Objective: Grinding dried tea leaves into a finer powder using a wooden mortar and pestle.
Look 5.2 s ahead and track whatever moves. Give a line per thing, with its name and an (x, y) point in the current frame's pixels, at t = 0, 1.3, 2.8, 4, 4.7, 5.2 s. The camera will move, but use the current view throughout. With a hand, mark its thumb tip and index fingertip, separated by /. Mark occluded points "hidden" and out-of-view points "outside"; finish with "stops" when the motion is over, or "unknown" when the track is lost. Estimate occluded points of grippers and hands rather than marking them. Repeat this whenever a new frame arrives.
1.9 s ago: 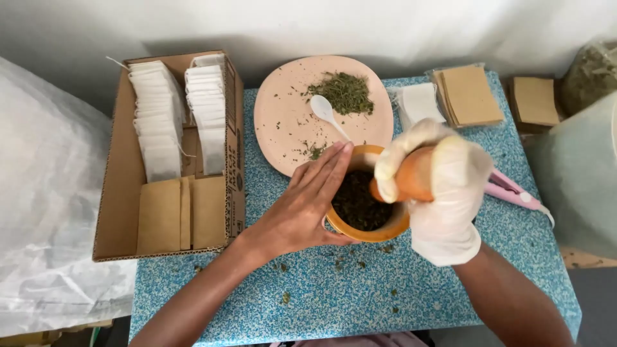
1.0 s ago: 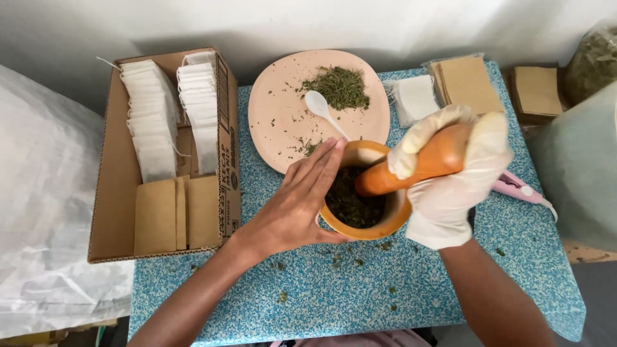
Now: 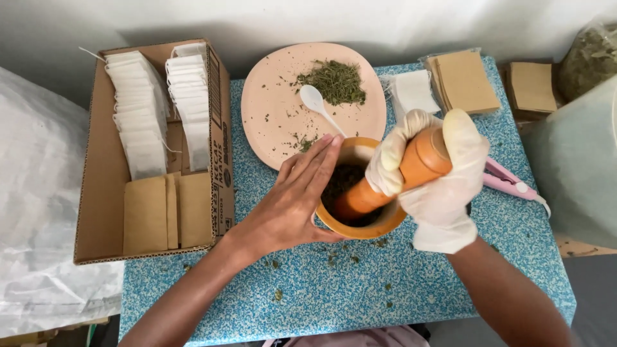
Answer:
wooden pestle: (393, 176) (387, 158) (381, 182) (411, 159) (392, 159) (367, 162)
left hand: (348, 246)/(337, 146) (347, 245)/(338, 147) (347, 247)/(335, 146) (348, 246)/(337, 145) (350, 244)/(337, 143) (360, 251)/(334, 136)
right hand: (456, 117)/(398, 161) (428, 107)/(375, 134) (395, 136)/(364, 174) (490, 111)/(388, 153) (441, 98)/(386, 124) (408, 98)/(355, 162)

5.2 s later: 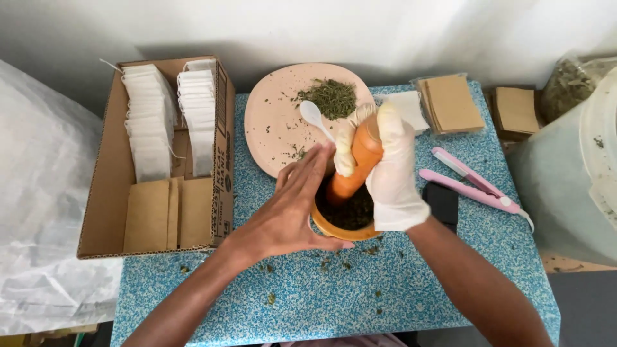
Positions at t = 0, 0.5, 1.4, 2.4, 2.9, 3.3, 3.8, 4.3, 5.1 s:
wooden pestle: (355, 162) (382, 166) (371, 151) (379, 163) (374, 164) (390, 157) (379, 161) (358, 169) (368, 151)
left hand: (350, 253)/(329, 144) (353, 254)/(326, 131) (352, 252)/(326, 130) (349, 254)/(327, 136) (349, 255)/(330, 139) (348, 253)/(326, 135) (348, 256)/(329, 138) stops
right hand: (389, 106)/(345, 163) (411, 96)/(379, 121) (413, 110)/(370, 128) (415, 130)/(362, 161) (402, 120)/(365, 143) (439, 101)/(391, 132) (420, 101)/(379, 137) (392, 120)/(349, 173) (432, 111)/(368, 134)

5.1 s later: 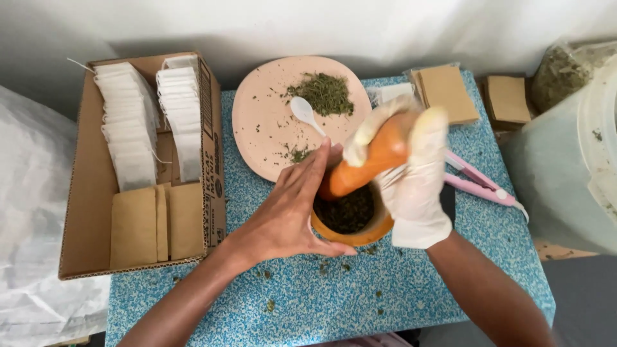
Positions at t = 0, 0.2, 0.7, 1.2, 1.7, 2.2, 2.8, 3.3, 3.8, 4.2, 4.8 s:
wooden pestle: (371, 159) (374, 168) (393, 175) (383, 175) (380, 165) (371, 177) (381, 169) (399, 177) (371, 163) (392, 188) (364, 158)
right hand: (441, 117)/(370, 140) (446, 131)/(374, 149) (444, 139)/(406, 148) (408, 125)/(363, 168) (449, 115)/(399, 126) (422, 117)/(365, 158) (450, 127)/(380, 148) (453, 130)/(380, 176) (416, 111)/(356, 163) (436, 148)/(393, 150) (424, 89)/(384, 121)

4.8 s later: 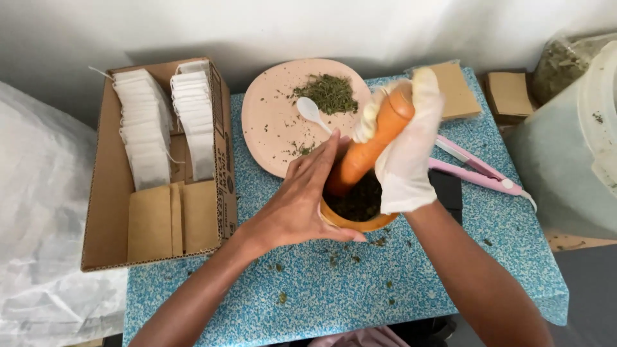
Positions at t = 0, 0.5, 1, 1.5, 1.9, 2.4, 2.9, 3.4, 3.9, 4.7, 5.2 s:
wooden pestle: (371, 143) (386, 151) (376, 156) (375, 138) (379, 143) (390, 150) (385, 158) (396, 174) (371, 151) stops
right hand: (426, 72)/(389, 106) (410, 100)/(374, 133) (417, 103)/(378, 125) (427, 69)/(390, 98) (390, 99)/(363, 141) (432, 96)/(386, 135) (423, 135)/(371, 147) (446, 135)/(398, 147) (421, 90)/(378, 121) (385, 63)/(372, 131) (365, 76)/(346, 128)

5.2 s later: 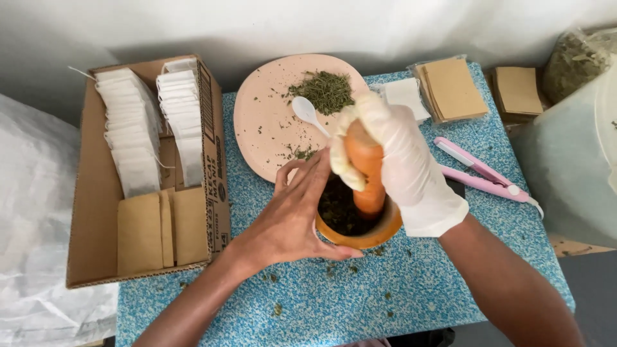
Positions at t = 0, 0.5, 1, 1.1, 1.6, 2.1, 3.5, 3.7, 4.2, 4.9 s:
wooden pestle: (366, 170) (381, 170) (356, 170) (367, 173) (362, 184) (379, 186) (382, 171) (368, 177) (397, 159) (385, 169)
left hand: (358, 265)/(333, 148) (356, 263)/(330, 144) (358, 263)/(338, 149) (355, 264)/(332, 146) (356, 265)/(332, 146) (354, 263)/(329, 144) (355, 263)/(327, 145) (358, 261)/(330, 146) (371, 267)/(319, 146) (373, 266)/(320, 155)
right hand: (358, 92)/(338, 147) (421, 131)/(371, 151) (394, 122)/(345, 156) (400, 136)/(357, 152) (398, 130)/(355, 150) (396, 133)/(357, 179) (463, 130)/(400, 142) (391, 108)/(361, 135) (491, 76)/(412, 102) (421, 126)/(378, 162)

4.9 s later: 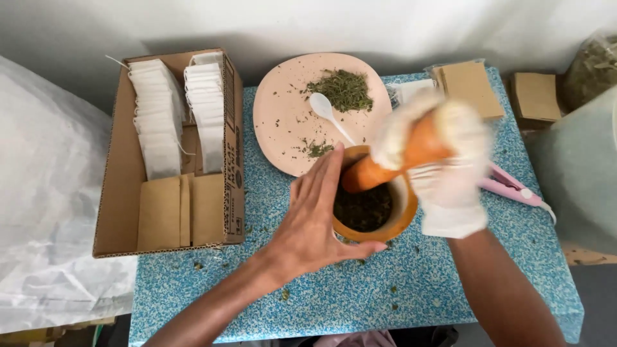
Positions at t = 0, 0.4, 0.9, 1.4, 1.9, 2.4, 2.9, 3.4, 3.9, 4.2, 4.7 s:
wooden pestle: (400, 155) (396, 159) (421, 161) (418, 165) (414, 172) (426, 173) (408, 175) (384, 179) (385, 165) (394, 174) (391, 171)
left hand: (382, 254)/(337, 146) (382, 258)/(346, 152) (383, 255)/(338, 151) (383, 260)/(353, 151) (379, 261)/(360, 140) (362, 249)/(341, 128) (358, 251)/(352, 135) (365, 250)/(353, 136) (374, 250)/(349, 141) (373, 254)/(351, 137) (380, 248)/(358, 141)
right hand: (436, 114)/(393, 150) (396, 127)/(387, 146) (442, 143)/(414, 152) (414, 140)/(400, 158) (411, 134)/(406, 151) (429, 137)/(410, 159) (409, 128)/(392, 165) (381, 134)/(375, 175) (398, 111)/(378, 148) (412, 123)/(389, 156) (412, 117)/(389, 151)

